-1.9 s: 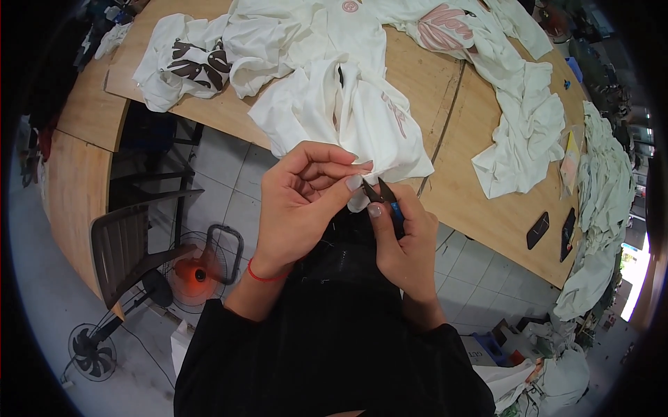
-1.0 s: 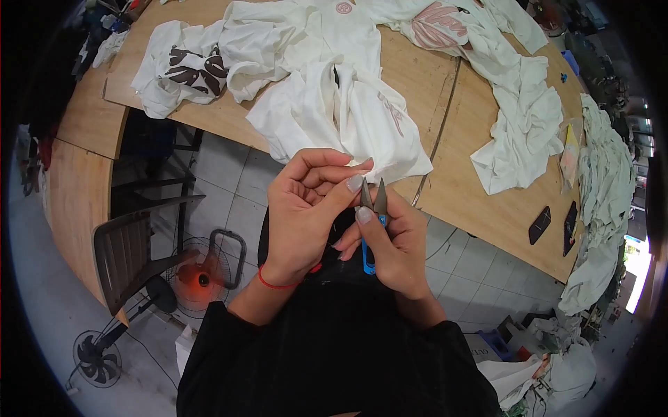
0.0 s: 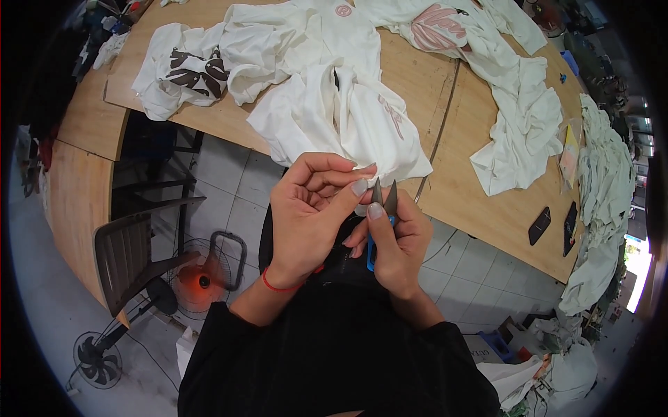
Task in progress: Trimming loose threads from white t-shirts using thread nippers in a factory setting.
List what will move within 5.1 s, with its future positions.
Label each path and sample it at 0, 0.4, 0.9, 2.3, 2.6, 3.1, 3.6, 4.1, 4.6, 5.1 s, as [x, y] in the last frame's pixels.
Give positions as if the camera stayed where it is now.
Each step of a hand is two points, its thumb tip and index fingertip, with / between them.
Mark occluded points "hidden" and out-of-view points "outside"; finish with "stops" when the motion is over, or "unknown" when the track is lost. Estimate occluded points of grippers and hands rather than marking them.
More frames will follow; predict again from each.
blue-handled thread nippers: [381, 220] [408, 220] [464, 170] stops
left hand: [358, 185]/[348, 163] [354, 186]/[344, 165] [351, 176]/[339, 157] [342, 173]/[334, 154] [360, 179]/[359, 164] [359, 186]/[359, 167] [367, 196]/[365, 176] [364, 187]/[366, 169] [356, 174]/[362, 164] [354, 179]/[350, 165]
right hand: [373, 203]/[360, 200] [409, 196]/[393, 186] [457, 163]/[461, 160] [412, 162]/[411, 163] [401, 173]/[398, 169] [375, 185]/[374, 178] [384, 185]/[378, 182] [388, 181]/[386, 171] [393, 175]/[394, 169] [415, 177]/[420, 171]

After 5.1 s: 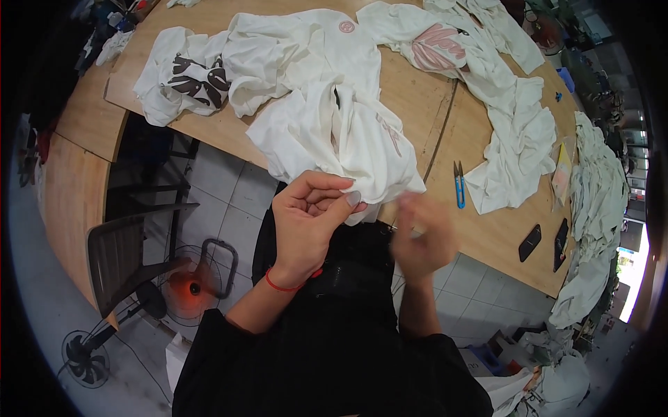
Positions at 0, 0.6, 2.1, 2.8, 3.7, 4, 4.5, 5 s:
blue-handled thread nippers: [459, 186] [449, 190] [400, 214] [402, 213] [397, 214] [400, 208] [397, 216] [397, 213]
left hand: [351, 198]/[347, 184] [350, 203]/[346, 185] [354, 212]/[353, 191] stops
right hand: [410, 197]/[415, 191] [453, 198]/[455, 183] [394, 207]/[409, 206] [393, 204]/[406, 200] [386, 205]/[401, 204] [383, 203]/[396, 197] [389, 205]/[404, 203] [383, 204]/[397, 200]

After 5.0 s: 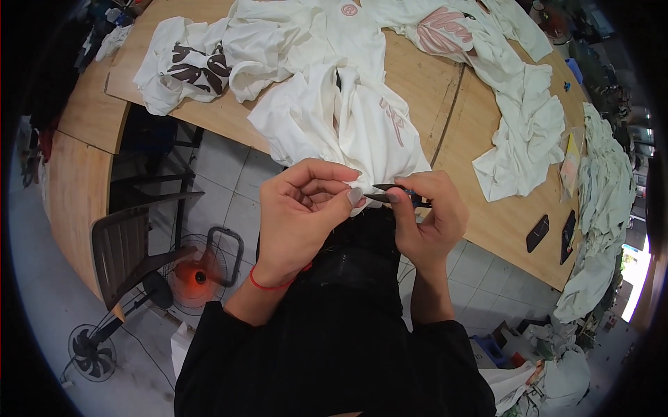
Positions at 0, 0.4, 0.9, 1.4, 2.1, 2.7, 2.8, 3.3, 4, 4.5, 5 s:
left hand: [354, 194]/[352, 173] [353, 189]/[351, 170] [345, 162]/[352, 149] [344, 139]/[349, 132] stops
right hand: [387, 188]/[402, 184] [395, 183]/[407, 180] [474, 349]/[461, 358] outside [445, 407]/[432, 415] unknown

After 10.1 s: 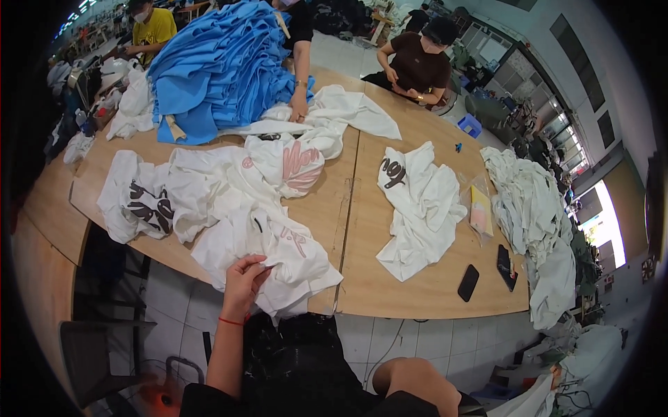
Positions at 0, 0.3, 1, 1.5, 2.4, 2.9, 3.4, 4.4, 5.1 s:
blue-handled thread nippers: hidden hidden [364, 311] [346, 315] [321, 320] [314, 337] [346, 317] [349, 312] [307, 330]
white t-shirt with pink lettering: [265, 253] [264, 255] [258, 261] [254, 262] [256, 268] stops
left hand: [261, 266]/[263, 261] [263, 265]/[264, 262] [272, 290]/[269, 276] [279, 302]/[280, 292] [285, 319]/[282, 308] [289, 316]/[285, 308] [286, 314]/[282, 305] [284, 311]/[280, 303] [283, 317]/[278, 309]
right hand: outside outside [348, 295]/[337, 288] [325, 301]/[319, 290] [301, 306]/[303, 305] [299, 312]/[298, 304] [323, 304]/[325, 302] [336, 290]/[333, 294] [295, 324]/[297, 323]

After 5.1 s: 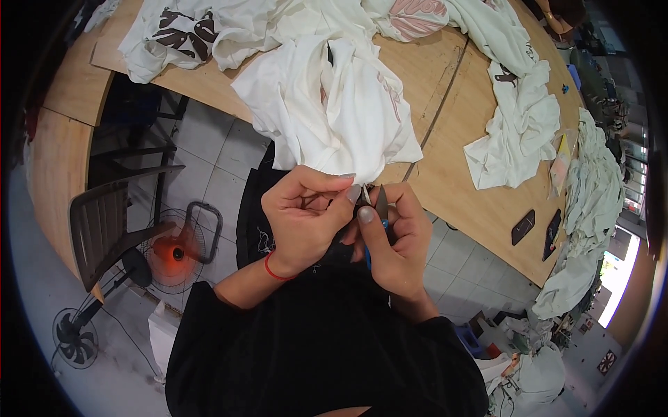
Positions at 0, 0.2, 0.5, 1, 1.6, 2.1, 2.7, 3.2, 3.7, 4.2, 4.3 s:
blue-handled thread nippers: [376, 222] [376, 222] [378, 224] [382, 220] [377, 220] [380, 219] [390, 216] [376, 221] stops
right hand: [361, 208]/[364, 206] [362, 208]/[366, 205] [363, 209]/[366, 205] [373, 201]/[374, 197] [364, 204]/[367, 202] [367, 205]/[368, 200] [382, 197]/[383, 193] [363, 205]/[366, 201] stops

